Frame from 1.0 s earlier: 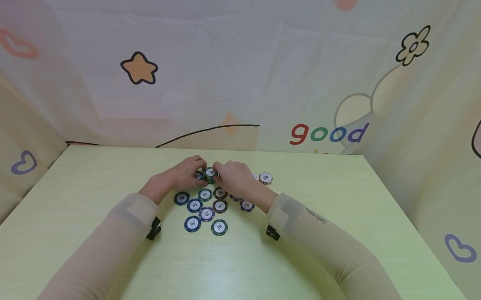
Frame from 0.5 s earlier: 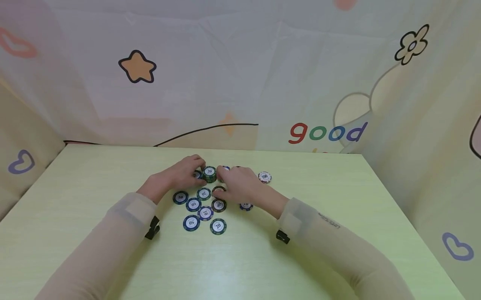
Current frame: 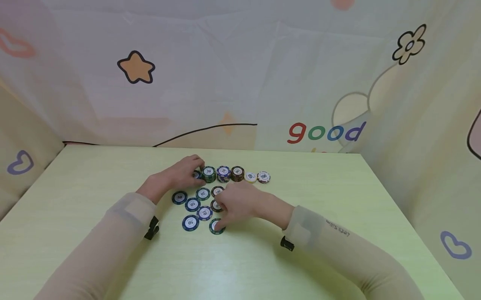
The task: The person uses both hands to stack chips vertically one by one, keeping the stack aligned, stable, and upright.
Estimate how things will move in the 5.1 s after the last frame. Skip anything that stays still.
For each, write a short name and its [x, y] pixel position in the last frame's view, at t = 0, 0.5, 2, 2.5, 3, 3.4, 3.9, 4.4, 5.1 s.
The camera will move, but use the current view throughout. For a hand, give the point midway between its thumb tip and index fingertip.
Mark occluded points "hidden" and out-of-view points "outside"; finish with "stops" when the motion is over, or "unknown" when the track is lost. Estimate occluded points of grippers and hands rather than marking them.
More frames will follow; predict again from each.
green poker chip: [216, 226] [220, 224] [233, 211] [232, 210] [224, 197] [217, 187] [213, 177] [209, 175] [209, 173]
right hand: [225, 216] [231, 214] [236, 209] [237, 207] [229, 195] [223, 185] [219, 177] stops

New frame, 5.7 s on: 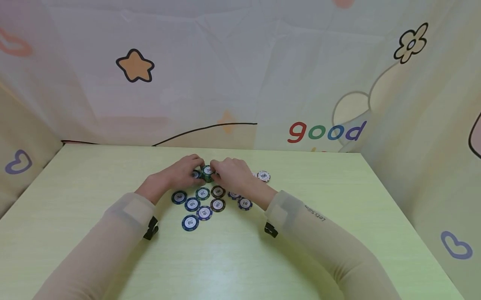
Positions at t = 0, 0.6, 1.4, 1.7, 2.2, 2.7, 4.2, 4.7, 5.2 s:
purple poker chip: [245, 203] [245, 203] [245, 203] [245, 202] [245, 202] [244, 203] [227, 172] stops
left hand: [208, 174] [208, 174] [217, 172] [222, 173] stops
right hand: [217, 173] [220, 174] [242, 198] [246, 203] [248, 203] [249, 203] [231, 172] [227, 171] [232, 171]

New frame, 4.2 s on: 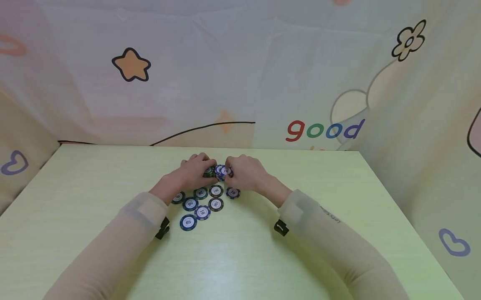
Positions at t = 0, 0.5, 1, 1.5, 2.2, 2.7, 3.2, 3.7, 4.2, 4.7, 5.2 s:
purple poker chip: [233, 193] [233, 193] [233, 193] [233, 193] [233, 193] [232, 192] [233, 193] [232, 183] [226, 174] [224, 172] [224, 171]
right hand: [229, 172] [226, 170] [231, 171] [229, 171] [235, 182] [236, 192] [236, 192] [235, 183] [231, 174] stops

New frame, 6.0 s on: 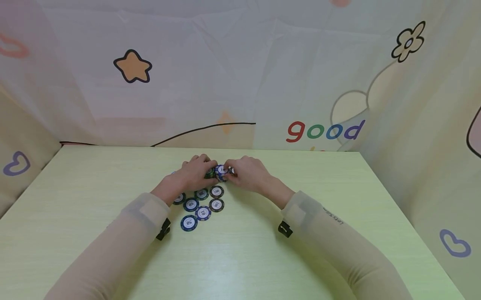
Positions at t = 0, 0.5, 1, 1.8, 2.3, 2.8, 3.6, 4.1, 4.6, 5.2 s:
purple poker chip: [203, 213] [203, 213] [203, 213] [203, 214] [216, 219] [229, 216] [236, 199] [236, 199] [232, 183] [226, 171]
right hand: [228, 172] [228, 171] [231, 179] [218, 216] [226, 217] [237, 211] [239, 197] [240, 197] [236, 182] [231, 171]

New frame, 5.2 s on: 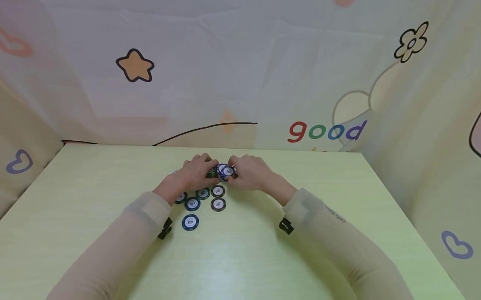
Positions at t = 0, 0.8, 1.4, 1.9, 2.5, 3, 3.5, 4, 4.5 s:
right hand: [232, 171] [233, 170] [231, 169] [234, 168] [242, 173] stops

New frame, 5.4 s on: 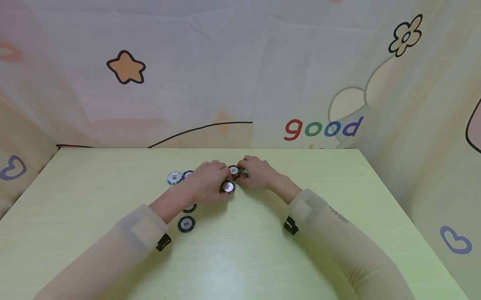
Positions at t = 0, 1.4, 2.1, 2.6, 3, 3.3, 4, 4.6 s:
brown poker chip: [228, 187] [233, 173] stops
left hand: [230, 185] [235, 173] [235, 171] [236, 171] [236, 167] [232, 174] [219, 189] [223, 191]

